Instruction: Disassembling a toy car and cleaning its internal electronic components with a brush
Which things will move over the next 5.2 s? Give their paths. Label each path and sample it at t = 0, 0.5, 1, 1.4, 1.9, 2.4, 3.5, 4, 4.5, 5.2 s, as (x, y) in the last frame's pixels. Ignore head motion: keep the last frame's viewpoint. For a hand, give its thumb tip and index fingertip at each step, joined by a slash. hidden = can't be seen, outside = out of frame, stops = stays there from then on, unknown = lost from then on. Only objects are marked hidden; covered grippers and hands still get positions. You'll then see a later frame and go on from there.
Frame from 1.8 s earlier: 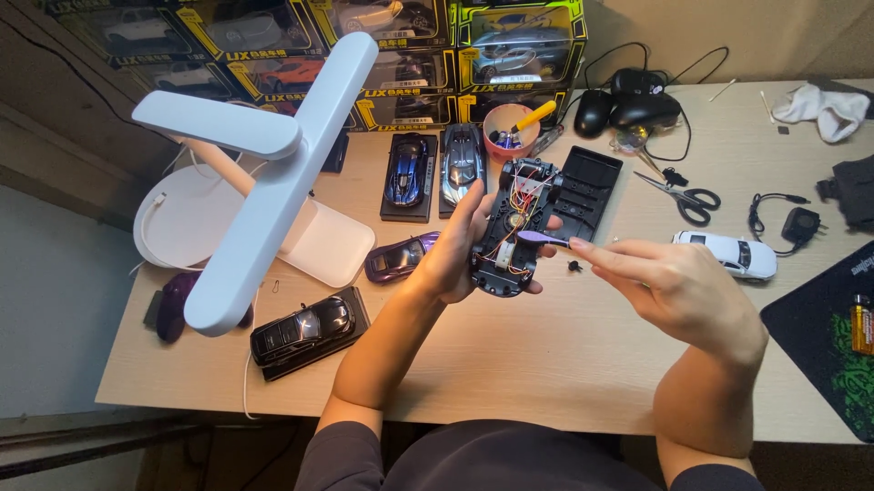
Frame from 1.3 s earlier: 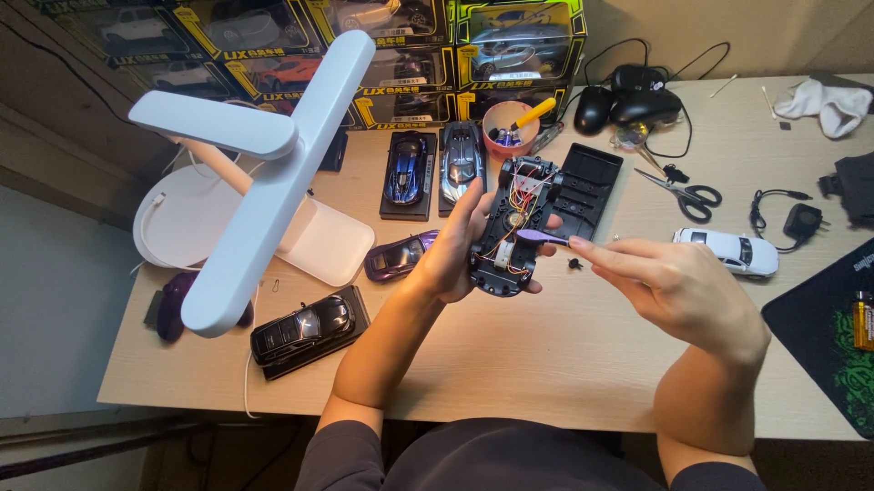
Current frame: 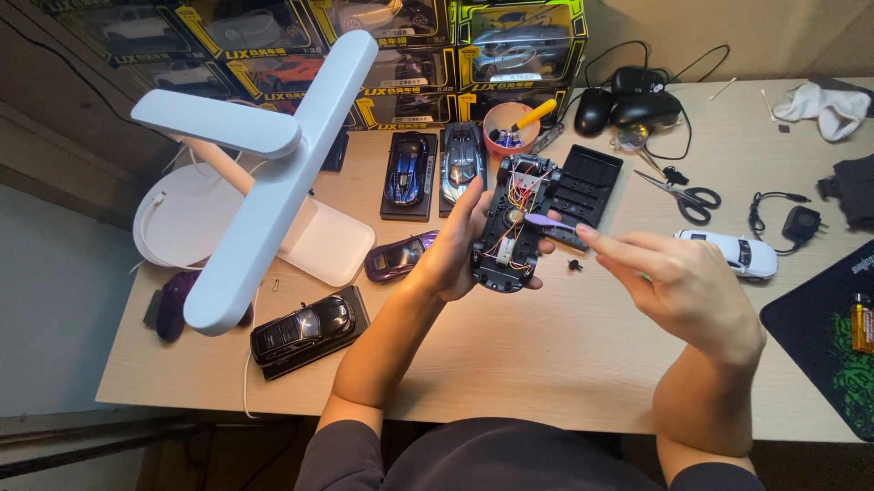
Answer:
black toy car chassis with wires: (515, 222) (515, 223) (514, 223) (513, 223) (514, 224) (513, 224) (471, 299) (484, 300) (471, 311) (471, 311)
purple and black toothbrush: (582, 232) (585, 232) (583, 231) (577, 244) (580, 242) (573, 249) (649, 247) (621, 293) (619, 259) (538, 200)
black plastic toy car interior piece: hidden hidden hidden hidden hidden hidden (515, 245) (515, 245) (516, 243) (495, 186)
left hand: (482, 175)/(538, 191) (481, 177)/(539, 188) (481, 178)/(537, 191) (479, 179)/(537, 187) (481, 177)/(538, 189) (480, 176)/(538, 188) (484, 281)/(477, 290) (502, 313)/(479, 286) (524, 270)/(505, 225) (524, 203)/(491, 170)
right hand: (603, 263)/(581, 230) (604, 265)/(584, 230) (604, 263)/(582, 229) (599, 273)/(574, 242) (598, 272)/(576, 238) (596, 277)/(570, 247) (654, 275)/(647, 239) (625, 317)/(626, 298) (628, 285)/(625, 257) (556, 223)/(535, 204)

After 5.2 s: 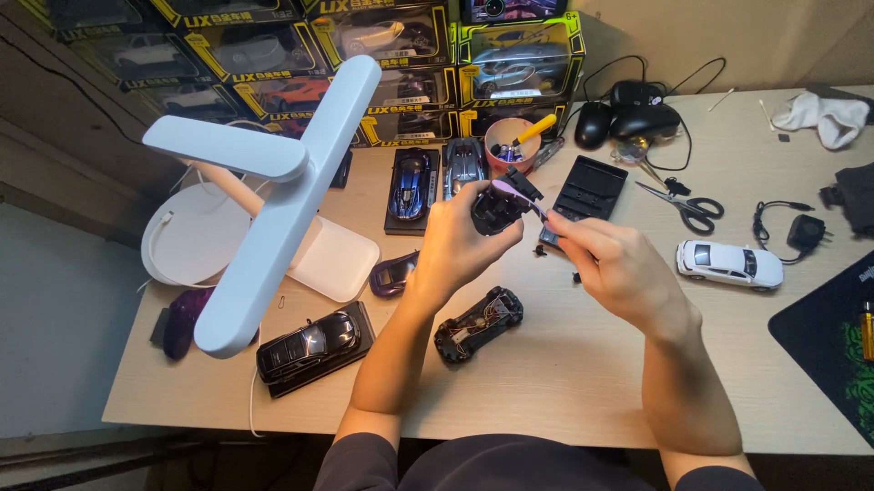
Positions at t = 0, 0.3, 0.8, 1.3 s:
purple and black toothbrush: (544, 215) (547, 217) (542, 235) (540, 234)
left hand: (530, 219)/(497, 186) (533, 227)/(500, 193) (523, 222)/(495, 191) (509, 224)/(496, 197)
right hand: (563, 238)/(541, 220) (570, 244)/(548, 227) (566, 257)/(540, 238) (559, 261)/(543, 234)

